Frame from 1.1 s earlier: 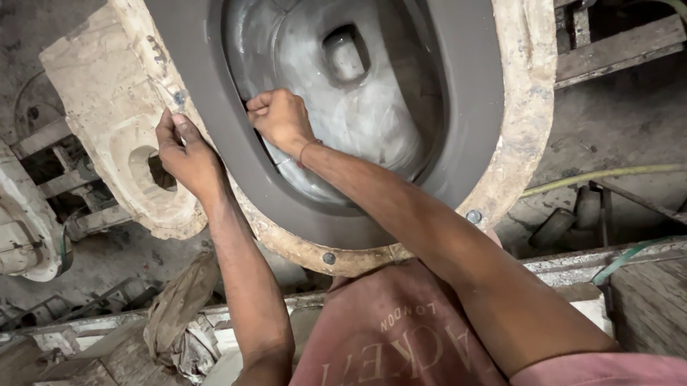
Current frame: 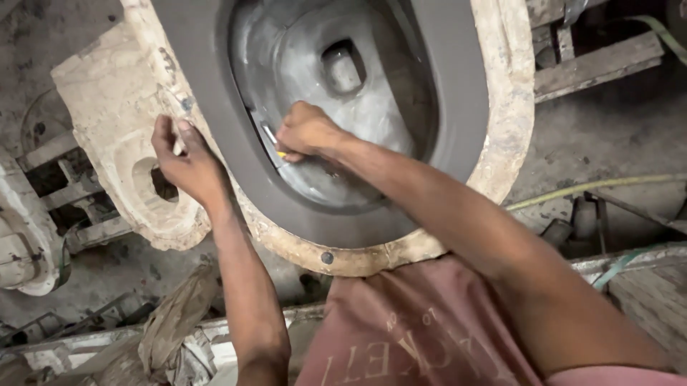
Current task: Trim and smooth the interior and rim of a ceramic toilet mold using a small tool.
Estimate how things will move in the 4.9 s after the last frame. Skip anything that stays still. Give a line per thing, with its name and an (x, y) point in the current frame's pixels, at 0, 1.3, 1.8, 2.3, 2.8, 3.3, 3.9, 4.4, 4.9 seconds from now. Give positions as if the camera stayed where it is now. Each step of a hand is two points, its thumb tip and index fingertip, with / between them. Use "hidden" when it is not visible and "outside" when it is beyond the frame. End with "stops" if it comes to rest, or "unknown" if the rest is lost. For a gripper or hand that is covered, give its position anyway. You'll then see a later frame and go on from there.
small yellow-handled trimming tool: (275, 144) (246, 53) (319, 0) outside outside outside outside outside outside
left hand: (184, 124)/(167, 119) (174, 89)/(167, 44) (318, 5)/outside outside outside outside outside outside outside
right hand: (283, 146)/(284, 147) (244, 61)/(250, 56) (315, 1)/(312, 6) (300, 57)/(314, 47) (279, 64)/(290, 57) (282, 70)/(295, 63) (290, 75)/(301, 67) (293, 71)/(302, 64) (306, 63)/(311, 59)

